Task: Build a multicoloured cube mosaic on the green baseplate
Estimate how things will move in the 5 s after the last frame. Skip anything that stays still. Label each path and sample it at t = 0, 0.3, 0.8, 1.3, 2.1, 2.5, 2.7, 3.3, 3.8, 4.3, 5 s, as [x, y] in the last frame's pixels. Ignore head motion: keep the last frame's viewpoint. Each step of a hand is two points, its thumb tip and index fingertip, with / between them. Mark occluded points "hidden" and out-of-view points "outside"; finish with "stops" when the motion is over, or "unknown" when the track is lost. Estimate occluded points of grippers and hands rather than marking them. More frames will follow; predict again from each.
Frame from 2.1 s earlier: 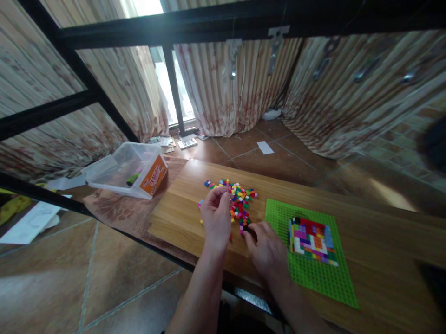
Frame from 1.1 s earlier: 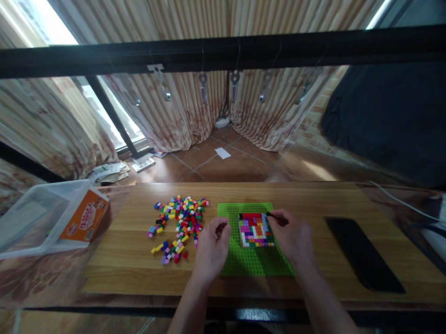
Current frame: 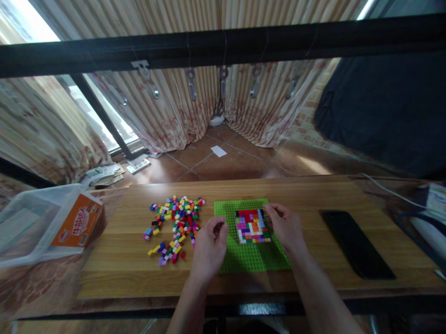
magenta cube: [193, 241] [193, 241] [193, 241] [193, 241] [193, 241] [193, 241] [193, 244] [216, 227] [231, 225] [247, 217] [264, 208]
left hand: [225, 225]/[228, 224] [226, 226]/[229, 224] [241, 234]/[241, 228] [240, 231]/[239, 225] [227, 220]/[230, 213] [163, 214]/[165, 210] [163, 216]/[165, 212] [216, 229]/[218, 229] [233, 227]/[234, 232] [231, 223]/[230, 224] [230, 223]/[228, 224]
right hand: [265, 205]/[261, 209] [259, 207]/[256, 210] [258, 208]/[255, 211] [260, 207]/[254, 211] [266, 206]/[264, 202] [195, 251]/[200, 248] [193, 248]/[197, 249] [219, 230]/[219, 226] [233, 228]/[231, 229] [269, 207]/[267, 206] [268, 209]/[260, 206]

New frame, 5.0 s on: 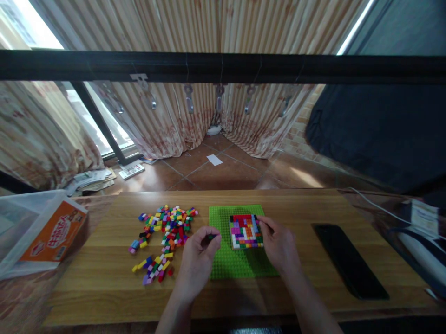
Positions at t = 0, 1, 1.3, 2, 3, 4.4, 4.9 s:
magenta cube: [258, 221] [257, 219] [256, 218] hidden [231, 234] hidden hidden
left hand: [223, 237]/[221, 238] [222, 238]/[222, 240] [223, 239]/[223, 241] [225, 239]/[226, 240] [234, 240]/[231, 239] [224, 240]/[227, 242] [225, 241]/[228, 244]
right hand: [262, 222]/[254, 219] [259, 218]/[256, 217] [258, 218]/[254, 217] [254, 217]/[251, 220] [233, 238]/[230, 241] [250, 220]/[247, 220] [248, 218]/[248, 214]

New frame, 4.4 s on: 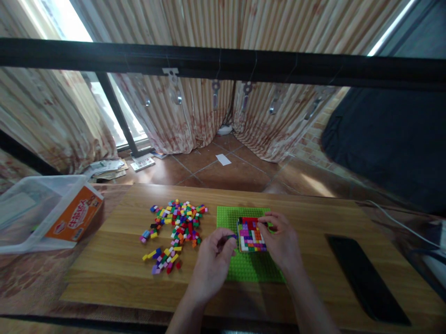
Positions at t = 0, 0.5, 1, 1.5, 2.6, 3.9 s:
blue cube: [234, 237] [235, 238] [235, 236] [237, 235] [266, 224] hidden
right hand: [261, 222]/[258, 223] [259, 221]/[258, 216] [263, 219]/[264, 214] [244, 234]/[240, 230] [266, 226]/[263, 227] [255, 221]/[256, 217]

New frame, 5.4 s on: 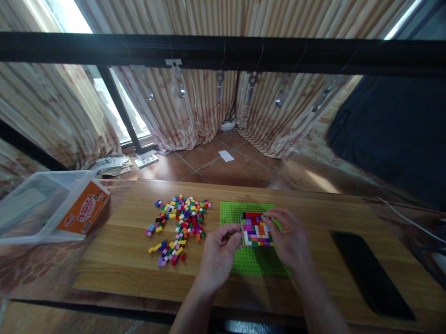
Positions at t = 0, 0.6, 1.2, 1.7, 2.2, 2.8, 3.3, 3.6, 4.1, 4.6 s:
red cube: hidden hidden hidden hidden hidden hidden hidden [236, 233] [250, 250] [266, 237]
left hand: [244, 235]/[247, 230] [241, 235]/[242, 230] [242, 235]/[239, 230] [246, 233]/[242, 230] [242, 236]/[245, 232] [192, 233]/[199, 224] [197, 229]/[204, 228] [233, 237]/[235, 236] [251, 258]/[247, 259] [245, 238]/[245, 233]
right hand: [267, 217]/[263, 218] [261, 217]/[259, 214] stops

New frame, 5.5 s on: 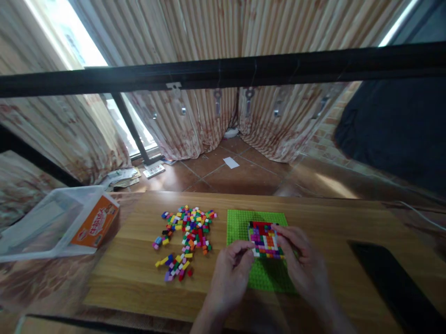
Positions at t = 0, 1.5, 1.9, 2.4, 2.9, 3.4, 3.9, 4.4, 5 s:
left hand: [255, 253]/[259, 252] [251, 253]/[256, 252] [251, 253]/[257, 252] [251, 252]/[255, 253] [246, 250]/[251, 243] [251, 250]/[251, 238] [250, 247]/[252, 239] [253, 263]/[257, 245] [252, 264]/[257, 250]
right hand: [279, 238]/[271, 230] [264, 226]/[263, 222] [264, 225]/[263, 220] [262, 226]/[264, 222] [278, 225]/[274, 221] [253, 250]/[245, 245] [254, 248]/[248, 245] [269, 228]/[265, 227] [260, 226]/[258, 226]

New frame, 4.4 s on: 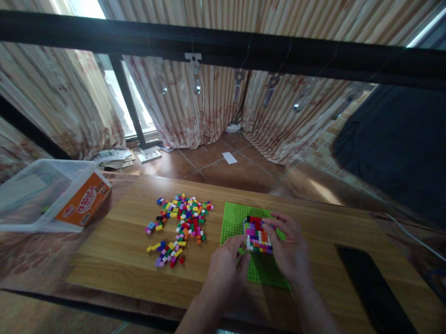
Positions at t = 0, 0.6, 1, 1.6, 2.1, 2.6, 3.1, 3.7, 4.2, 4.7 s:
green cube: hidden hidden hidden hidden hidden hidden hidden [235, 238] [250, 235] hidden
left hand: [246, 256]/[251, 240] [244, 257]/[250, 244] [245, 257]/[251, 243] [244, 260]/[252, 246] [244, 257]/[251, 244] [231, 249]/[237, 242] [200, 243]/[205, 241] [235, 234]/[235, 234] [248, 236]/[245, 232] [249, 256]/[246, 234]
right hand: [265, 225]/[261, 223] [257, 222]/[253, 222] [254, 221]/[257, 216] [252, 222]/[254, 218] [264, 215]/[259, 215] [260, 220]/[258, 219] [258, 225]/[255, 226] [261, 233]/[256, 229] [255, 236]/[250, 236] [258, 226]/[253, 227]

